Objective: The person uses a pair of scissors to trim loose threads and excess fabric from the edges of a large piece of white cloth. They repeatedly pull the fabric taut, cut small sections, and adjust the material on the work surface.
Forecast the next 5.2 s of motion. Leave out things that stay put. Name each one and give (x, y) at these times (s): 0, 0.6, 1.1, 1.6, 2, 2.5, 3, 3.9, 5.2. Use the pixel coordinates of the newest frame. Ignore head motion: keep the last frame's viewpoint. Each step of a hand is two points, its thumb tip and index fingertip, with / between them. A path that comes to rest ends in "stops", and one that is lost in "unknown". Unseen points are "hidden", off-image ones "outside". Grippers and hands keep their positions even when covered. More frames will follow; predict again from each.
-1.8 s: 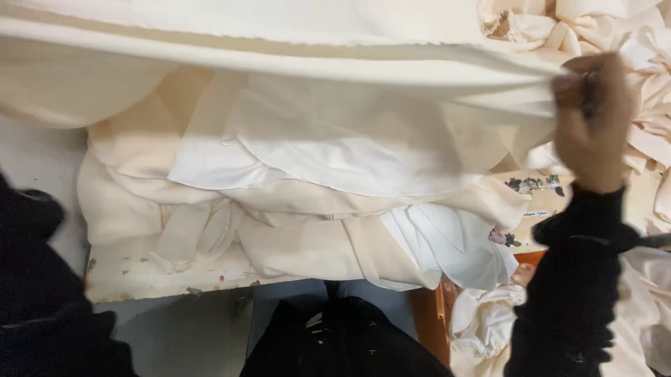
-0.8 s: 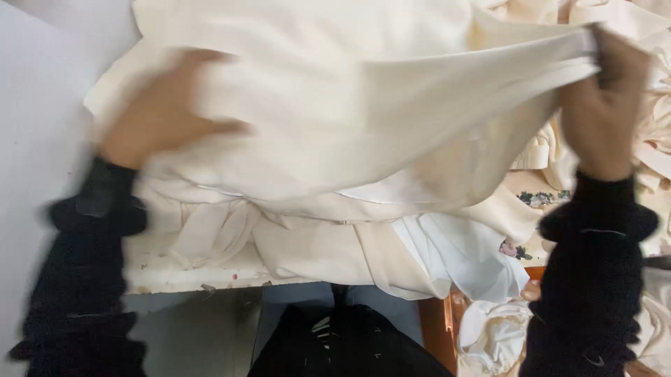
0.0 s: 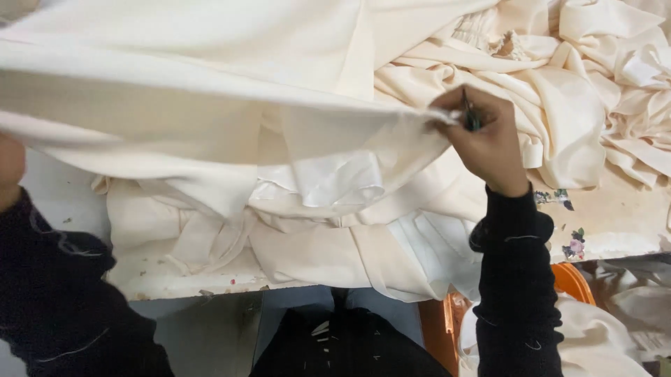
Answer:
cream garment with white lining: (231, 84) (273, 98) (275, 104) (270, 108) (272, 105) (270, 106) (265, 111) (270, 112) (265, 122)
teal-handled thread snips: (470, 113) (418, 174) (422, 202) (398, 217) (384, 214) (378, 212) (374, 214) (404, 226) (397, 232)
right hand: (430, 122)/(429, 104) (382, 173)/(378, 173) (385, 200)/(381, 201) (380, 225)/(394, 200) (378, 218)/(383, 207) (380, 216)/(386, 208) (383, 215)/(382, 213) (374, 219)/(390, 207) (375, 237)/(390, 217)

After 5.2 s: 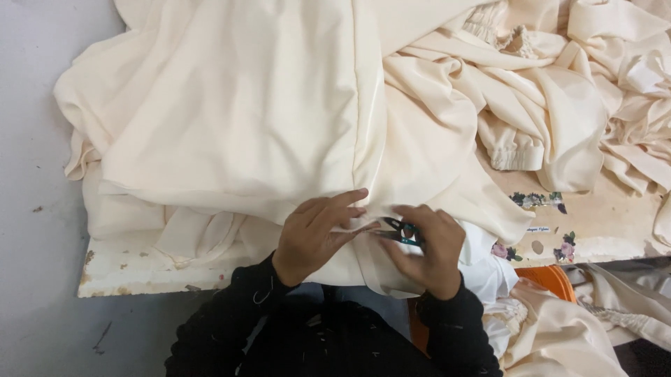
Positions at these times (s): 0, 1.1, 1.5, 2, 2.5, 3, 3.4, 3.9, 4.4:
teal-handled thread snips: (399, 232) (413, 221) (402, 249) (410, 227) (394, 219) (389, 219) stops
left hand: (368, 226)/(351, 224) (354, 203)/(338, 191) (360, 206)/(346, 193) (356, 197)/(345, 188) (356, 204)/(351, 191) (358, 205)/(354, 191) (358, 205)/(354, 190) (357, 213)/(352, 197) (360, 215)/(356, 197)
right hand: (376, 237)/(394, 217) (397, 219)/(416, 206) (397, 231)/(387, 226) (399, 227)/(414, 216) (395, 221)/(400, 212) (398, 217)/(398, 215) (401, 219)/(397, 219) (393, 223)/(398, 213) (391, 227)/(398, 214)

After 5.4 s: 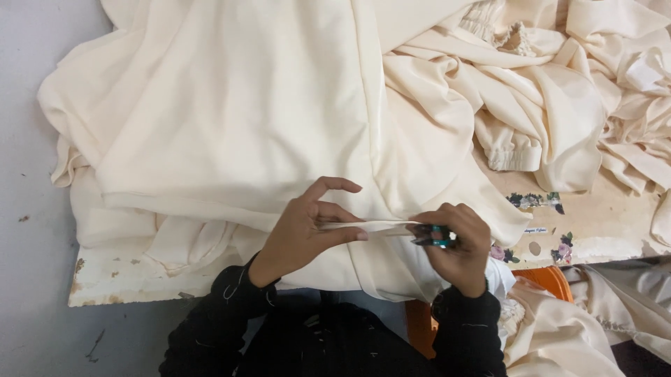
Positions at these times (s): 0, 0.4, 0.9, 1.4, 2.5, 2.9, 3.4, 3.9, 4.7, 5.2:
teal-handled thread snips: (432, 236) (419, 228) (398, 224) (387, 224) (421, 244) (401, 341) (403, 267) (399, 257) (436, 218) (434, 253)
left hand: (360, 223)/(359, 194) (364, 224)/(356, 177) (368, 230)/(362, 180) (365, 234)/(359, 180) (371, 239)/(361, 199) (336, 247)/(346, 262) (343, 244)/(353, 259) (344, 247)/(344, 255) (327, 186)/(330, 205) (330, 187)/(342, 205)
right hand: (406, 220)/(409, 218) (407, 225)/(418, 210) (394, 221)/(398, 211) (396, 220)/(394, 218) (383, 241)/(386, 239) (389, 326)/(377, 321) (387, 269)/(401, 254) (383, 244)/(400, 226) (409, 200)/(412, 203) (399, 253)/(404, 230)

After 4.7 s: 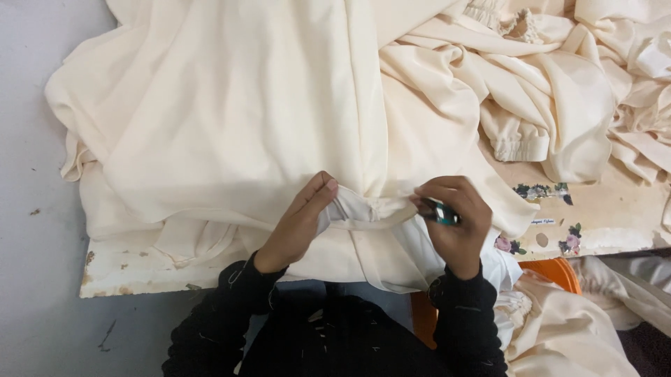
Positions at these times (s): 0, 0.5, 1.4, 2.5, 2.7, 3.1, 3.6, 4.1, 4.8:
cream garment with white lining: (260, 109) (263, 105) (263, 101) (263, 105) (265, 106) (285, 106) (319, 103) (303, 120) (297, 116)
teal-handled thread snips: (439, 212) (438, 247) (395, 217) (379, 221) (388, 223) (502, 200) (619, 173) (554, 187) (551, 196)
left hand: (330, 181)/(333, 200) (333, 182)/(345, 200) (369, 191)/(354, 198) (372, 192)/(356, 199) (365, 201)/(350, 209) (323, 208)/(318, 193) (237, 202)/(234, 193) (277, 220)/(280, 214) (291, 212)/(295, 208)
right hand: (413, 194)/(416, 197) (402, 247)/(407, 224) (395, 216)/(402, 210) (385, 220)/(388, 214) (391, 223)/(396, 214) (467, 196)/(472, 198) (586, 168)/(598, 175) (527, 172)/(533, 169) (512, 180)/(523, 193)

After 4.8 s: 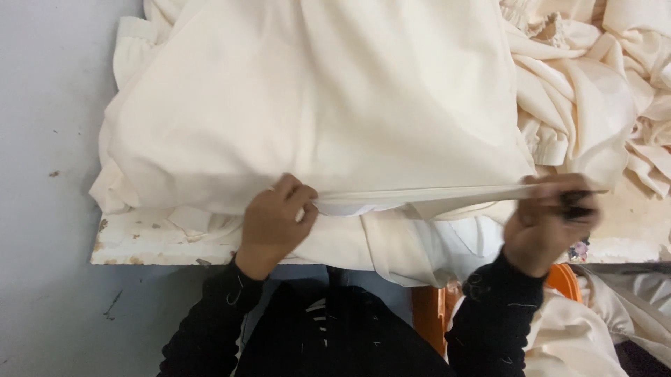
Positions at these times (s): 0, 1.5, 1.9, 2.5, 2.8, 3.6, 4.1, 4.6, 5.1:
cream garment with white lining: (325, 105) (320, 125) (324, 115) (320, 117) (318, 114) (318, 100) (290, 108) (288, 113) (312, 117)
teal-handled thread snips: (575, 204) (407, 217) (434, 195) (418, 192) (398, 190) (605, 100) (434, 149) (459, 139) (467, 212)
left hand: (308, 200)/(312, 197) (320, 228)/(313, 229) (311, 230)/(309, 225) (327, 219)/(331, 217) (317, 220)/(323, 213) (213, 181)/(214, 178) (57, 99)/(69, 78) (39, 127)/(45, 129) (222, 202)/(190, 173)
right hand: (536, 186)/(547, 199) (393, 216)/(391, 211) (419, 190)/(415, 183) (388, 183)/(389, 172) (365, 195)/(364, 184) (562, 91)/(569, 97) (411, 147)/(412, 122) (437, 156)/(430, 154) (427, 218)/(439, 207)

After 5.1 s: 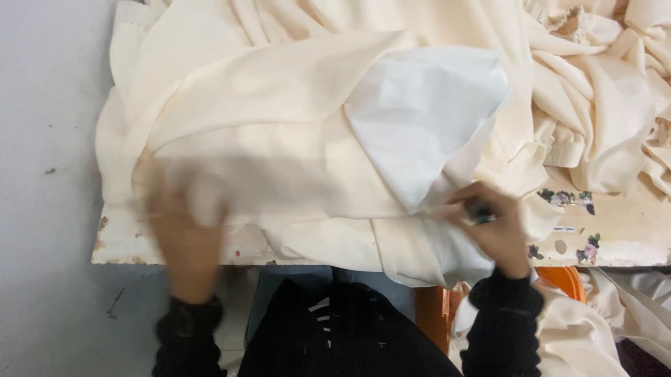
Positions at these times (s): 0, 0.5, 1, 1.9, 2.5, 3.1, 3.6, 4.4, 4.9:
cream garment with white lining: (320, 110) (325, 113) (313, 112) (312, 129) (323, 129) (322, 124) (333, 123) (339, 123) (330, 127)
teal-handled thread snips: (479, 212) (439, 213) (483, 205) (433, 259) (501, 209) (421, 268) (473, 189) (523, 193) hidden
left hand: (224, 198)/(190, 168) (208, 151)/(221, 159) (22, 87)/(33, 90) (370, 246)/(372, 238) (276, 233)/(285, 232) (342, 199)/(352, 197) (137, 33)/(166, 44) (161, 56)/(171, 52) (283, 174)/(296, 116)
right hand: (437, 217)/(449, 206) (407, 222)/(433, 182) (448, 196)/(454, 193) (415, 260)/(409, 231) (474, 193)/(484, 187) (411, 232)/(439, 208) (444, 171)/(449, 161) (494, 169)/(494, 166) (485, 160)/(483, 164)

